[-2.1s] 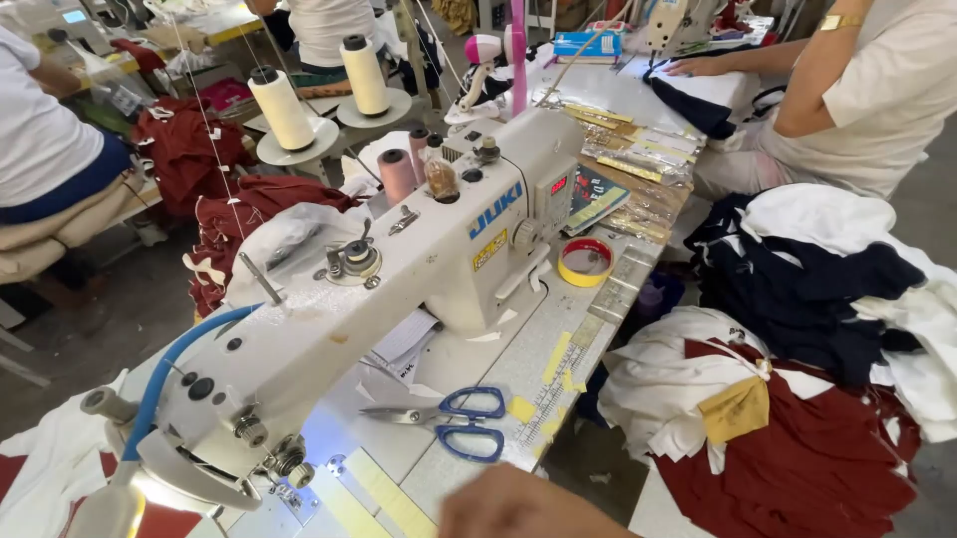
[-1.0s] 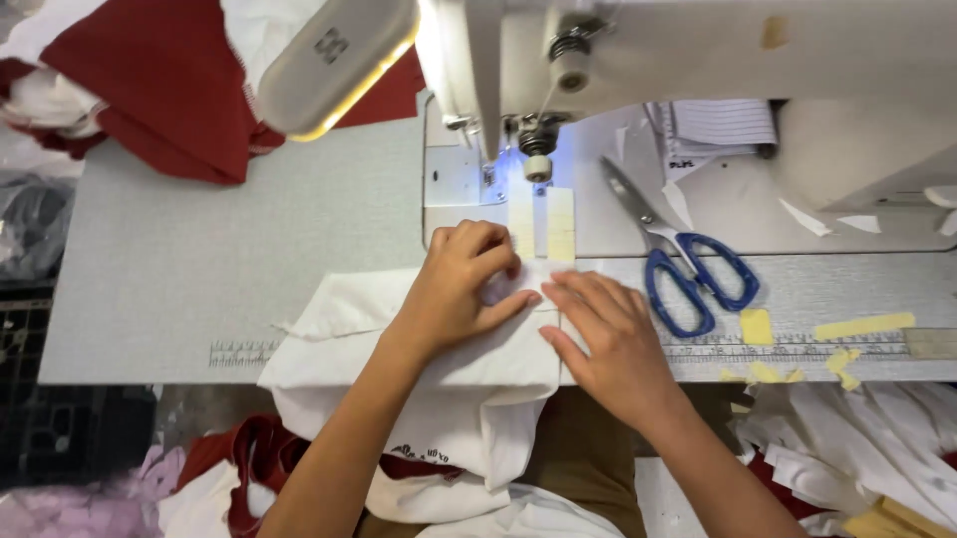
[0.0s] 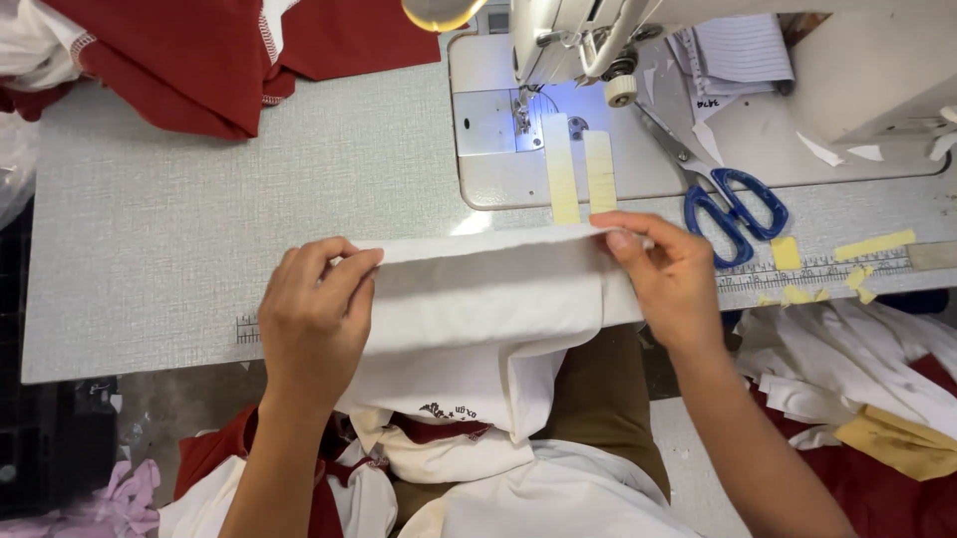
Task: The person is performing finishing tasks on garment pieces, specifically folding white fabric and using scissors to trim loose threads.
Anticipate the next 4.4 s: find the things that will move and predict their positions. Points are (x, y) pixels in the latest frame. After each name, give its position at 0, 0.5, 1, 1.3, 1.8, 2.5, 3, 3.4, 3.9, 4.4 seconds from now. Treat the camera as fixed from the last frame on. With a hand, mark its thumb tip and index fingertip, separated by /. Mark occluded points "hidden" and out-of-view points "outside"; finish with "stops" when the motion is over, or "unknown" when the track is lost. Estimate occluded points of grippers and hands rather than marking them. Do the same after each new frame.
white printed garment piece: (478, 321) (475, 315) (479, 316) (466, 315) (437, 321) (442, 326) (455, 323) (472, 320) (480, 319) (436, 297)
left hand: (368, 271)/(376, 264) (419, 326)/(442, 273) (550, 295)/(563, 248) (561, 307)/(568, 250) (577, 340)/(579, 260) (392, 332)/(355, 263) (494, 308)/(449, 245) (461, 282)/(434, 226) (482, 281)/(488, 237) (418, 235)/(434, 199)
right hand: (610, 231)/(599, 221) (579, 284)/(570, 276) (644, 250)/(631, 244) (607, 252)/(591, 248) (585, 253)/(600, 253) (580, 281)/(562, 272) (576, 279)/(558, 267) (581, 282)/(563, 265) (488, 337)/(498, 260) (498, 337)/(522, 232)

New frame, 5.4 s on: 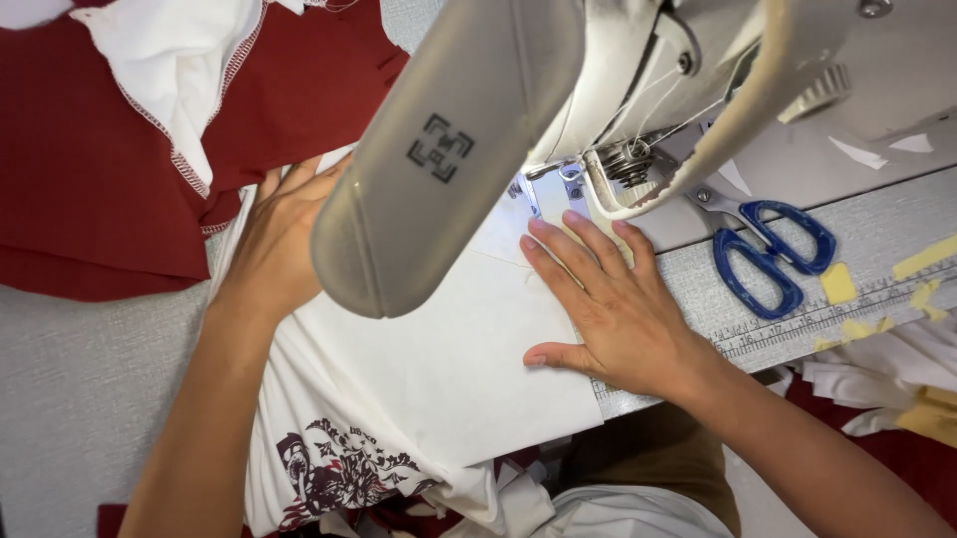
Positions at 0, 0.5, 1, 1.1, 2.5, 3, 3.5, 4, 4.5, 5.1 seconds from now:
white printed garment piece: (419, 359) (440, 371) (446, 395) (433, 392) (347, 496) outside hidden outside (421, 423) (414, 440)
left hand: (343, 212)/(375, 173) (430, 236)/(431, 201) (262, 453)/(239, 436) (266, 452)/(239, 443) (124, 493)/(86, 484) unknown
right hand: (523, 361)/(527, 244) (513, 362)/(522, 249) (520, 359)/(517, 249) (520, 356)/(515, 248) (488, 402)/(490, 387) unknown

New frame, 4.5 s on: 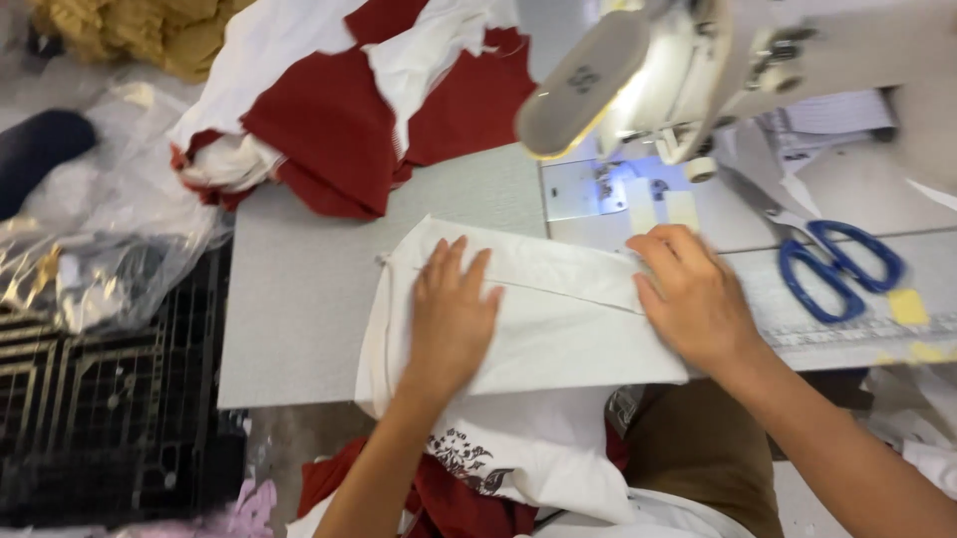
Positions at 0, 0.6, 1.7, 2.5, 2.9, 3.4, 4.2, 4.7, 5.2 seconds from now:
white printed garment piece: (516, 351) (510, 359) (513, 340) (523, 342) (529, 311) (532, 302) (534, 319) (537, 326) (533, 332)
left hand: (494, 285)/(484, 248) (510, 281)/(498, 244) (543, 278)/(542, 245) (544, 279)/(543, 244) (546, 219)/(536, 177) (548, 209)/(523, 160) (592, 214)/(594, 196) (604, 220)/(602, 198) (609, 225)/(605, 200)
right hand: (640, 278)/(627, 250) (577, 355)/(566, 303) (633, 322)/(637, 289) (587, 337)/(586, 275) (585, 296)/(597, 239) (590, 288)/(600, 234) (596, 288)/(605, 238) (597, 268)/(616, 216) (625, 267)/(642, 219)

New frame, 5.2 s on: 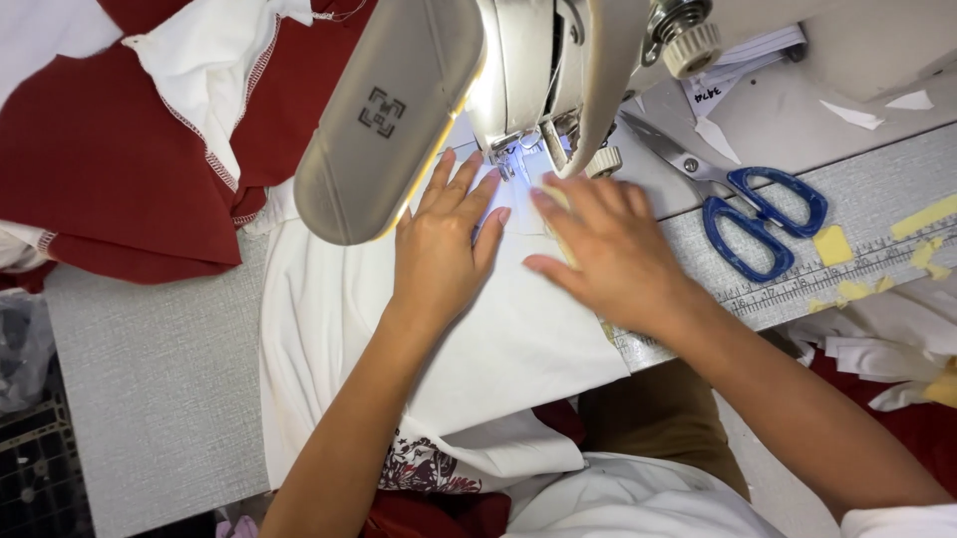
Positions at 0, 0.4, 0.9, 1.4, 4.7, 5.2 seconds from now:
white printed garment piece: (449, 351) (444, 353) (438, 342) (441, 344) (457, 326) (460, 325)
left hand: (506, 210)/(497, 178) (502, 214)/(497, 176) (505, 213)/(495, 173) (505, 223)/(498, 182) (478, 167)/(472, 129) (477, 156)/(453, 100)
right hand: (533, 255)/(542, 194) (695, 250)/(685, 214) (529, 414)/(532, 324) (538, 412)/(554, 349) unknown

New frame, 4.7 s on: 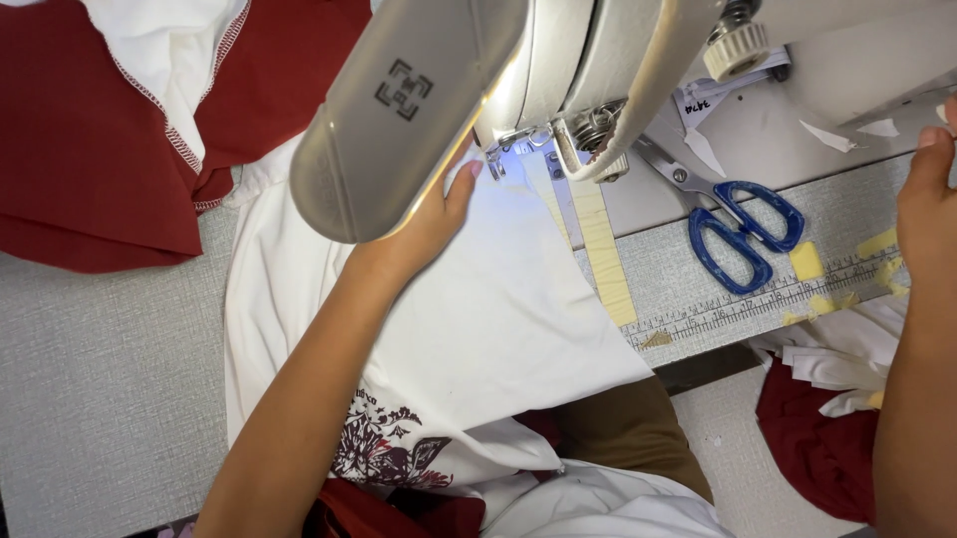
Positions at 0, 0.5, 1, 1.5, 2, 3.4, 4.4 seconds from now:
white printed garment piece: (441, 329) (445, 328) (444, 326) (439, 334) (381, 371) (372, 380) (383, 394)
blue-handled scissors: (715, 203) (715, 203) (715, 203) (695, 200) (645, 251) (624, 238) (523, 231)
left hand: (471, 166)/(465, 126) (471, 154)/(448, 95) (474, 150)/(468, 111) (468, 161)/(450, 92) (458, 255)/(447, 196) (419, 249)/(360, 201) (382, 259)/(359, 270)

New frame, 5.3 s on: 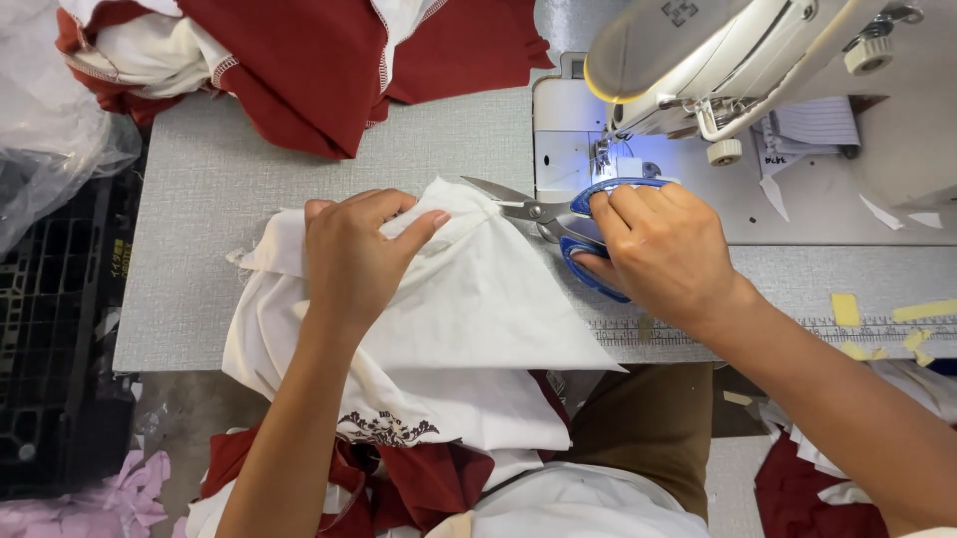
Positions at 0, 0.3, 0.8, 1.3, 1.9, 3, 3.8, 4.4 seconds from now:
white printed garment piece: (426, 321) (422, 330) (465, 346) (486, 359) (614, 410) (614, 438) (597, 448) (597, 450)
blue-handled scissors: (565, 218) (597, 220) (610, 226) (640, 289) (625, 402) (602, 382) (604, 385) (606, 391)
left hand: (434, 218)/(418, 218) (436, 223)/(421, 223) (519, 233)/(527, 236) (533, 222)/(525, 243) (640, 302)/(643, 296) (628, 353)/(629, 327) (610, 360)/(606, 328) (630, 374)/(626, 346)
right hand: (589, 254)/(599, 202) (613, 255)/(631, 214) (528, 292)/(567, 249) (606, 363)/(624, 270) (592, 463)/(641, 390) (556, 436)/(626, 340) (554, 449)/(617, 353) (554, 457)/(626, 357)

